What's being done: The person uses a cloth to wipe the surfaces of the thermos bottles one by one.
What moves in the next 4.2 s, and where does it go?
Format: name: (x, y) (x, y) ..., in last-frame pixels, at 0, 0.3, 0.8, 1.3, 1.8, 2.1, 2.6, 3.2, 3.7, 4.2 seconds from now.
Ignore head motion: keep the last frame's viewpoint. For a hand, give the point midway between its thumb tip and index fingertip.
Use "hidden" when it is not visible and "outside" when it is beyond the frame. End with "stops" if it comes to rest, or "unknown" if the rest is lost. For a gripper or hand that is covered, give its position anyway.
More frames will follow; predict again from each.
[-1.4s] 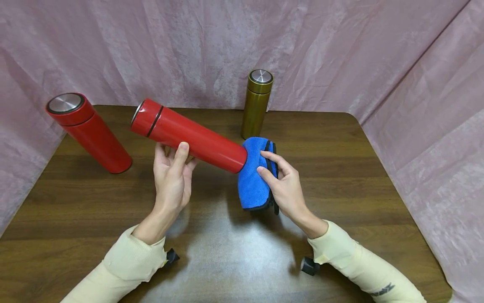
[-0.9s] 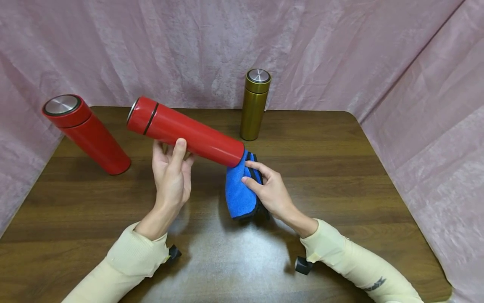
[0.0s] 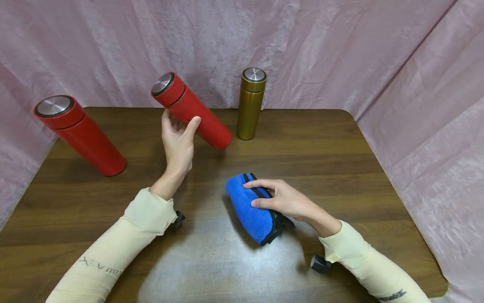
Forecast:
red thermos bottle: (194, 113) (203, 105) (213, 103) stops
blue cloth with black trim: (255, 209) (262, 211) (263, 213) (263, 209) (265, 204) (268, 197) (276, 190) (285, 185) (291, 183) (298, 181)
left hand: (186, 109) (197, 100) (208, 96) (210, 96) (203, 106) (192, 116) (170, 137) (122, 165) (76, 157) (81, 134)
right hand: (245, 194) (252, 196) (255, 198) (256, 193) (257, 189) (261, 182) (269, 177) (279, 172) (285, 169) (292, 167)

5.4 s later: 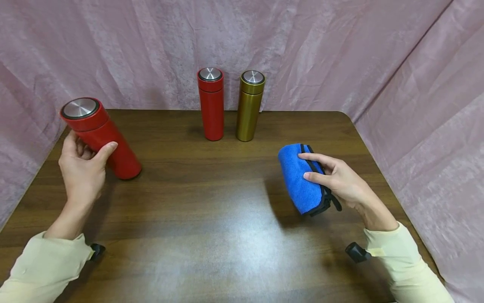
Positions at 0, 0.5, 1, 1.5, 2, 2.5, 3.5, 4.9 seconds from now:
red thermos bottle: (104, 141) (146, 148) (191, 159) (226, 167) (237, 171) (236, 174) stops
blue cloth with black trim: (303, 179) (306, 178) (307, 178) (307, 178) (313, 182) (311, 183) (285, 156) (270, 151)
left hand: (103, 134) (146, 141) (188, 152) (223, 162) (235, 167) stops
right hand: (299, 165) (301, 164) (302, 164) (302, 165) (307, 165) (304, 162) (274, 138) (255, 136)

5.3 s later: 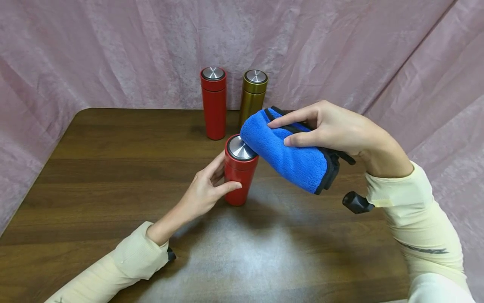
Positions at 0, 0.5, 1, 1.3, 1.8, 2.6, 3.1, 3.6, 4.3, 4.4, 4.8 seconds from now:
blue cloth with black trim: (289, 151) (288, 165) (273, 159) (271, 152) (279, 143) (300, 154) (277, 140) (271, 158) (265, 190) (264, 192) (268, 191)
right hand: (274, 136) (270, 148) (257, 143) (256, 137) (264, 128) (282, 138) (277, 130) (263, 149) (252, 171) stops

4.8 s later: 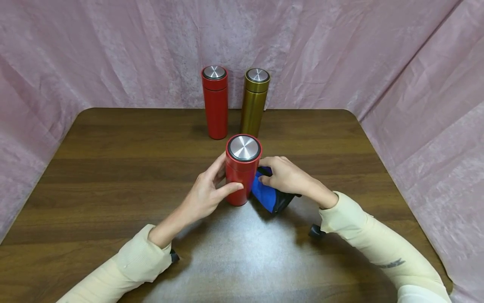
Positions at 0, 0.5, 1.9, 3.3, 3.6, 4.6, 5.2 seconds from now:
red thermos bottle: (240, 173) (240, 173) (240, 172) (235, 157) stops
blue cloth with black trim: (270, 191) (282, 165) (265, 198) (269, 139) (262, 145) (271, 207) (276, 196)
left hand: (236, 167) (236, 167) (236, 166) (231, 141) (230, 140) (230, 141) (232, 144)
right hand: (253, 173) (267, 150) (253, 179) (267, 134) (258, 143) (259, 199) (260, 185)

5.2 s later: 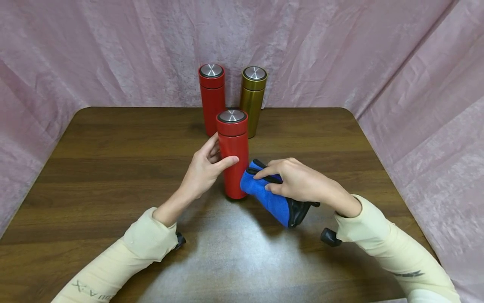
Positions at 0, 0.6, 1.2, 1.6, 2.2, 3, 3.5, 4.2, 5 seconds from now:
red thermos bottle: (234, 157) (236, 158) (233, 157) (231, 156) (226, 155) (210, 147) (180, 129) (181, 133) (179, 128)
blue cloth with black trim: (274, 194) (279, 162) (264, 147) (257, 167) (263, 200) (272, 203) (270, 173) (251, 168) (245, 172)
left hand: (229, 143) (232, 146) (229, 143) (225, 142) (221, 141) (201, 134) (168, 123) (166, 125) (163, 121)
right hand: (258, 183) (266, 145) (260, 139) (251, 161) (253, 190) (260, 193) (269, 163) (251, 164) (244, 159)

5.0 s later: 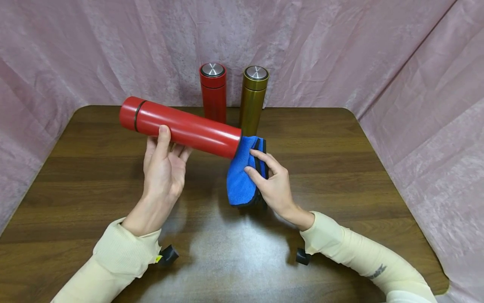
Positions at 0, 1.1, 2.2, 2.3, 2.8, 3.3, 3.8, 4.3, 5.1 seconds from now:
red thermos bottle: (180, 128) (181, 131) (184, 132) (183, 131) (180, 132) (183, 135) (184, 136) (191, 130) (223, 121)
blue cloth with black trim: (247, 173) (247, 175) (248, 169) (246, 173) (245, 185) (249, 174) (246, 185) (259, 198) (278, 191)
left hand: (164, 121) (165, 124) (168, 125) (167, 125) (164, 125) (167, 128) (168, 129) (177, 123) (219, 109)
right hand: (246, 159) (246, 168) (246, 156) (245, 160) (243, 172) (247, 162) (241, 173) (251, 181) (271, 176)

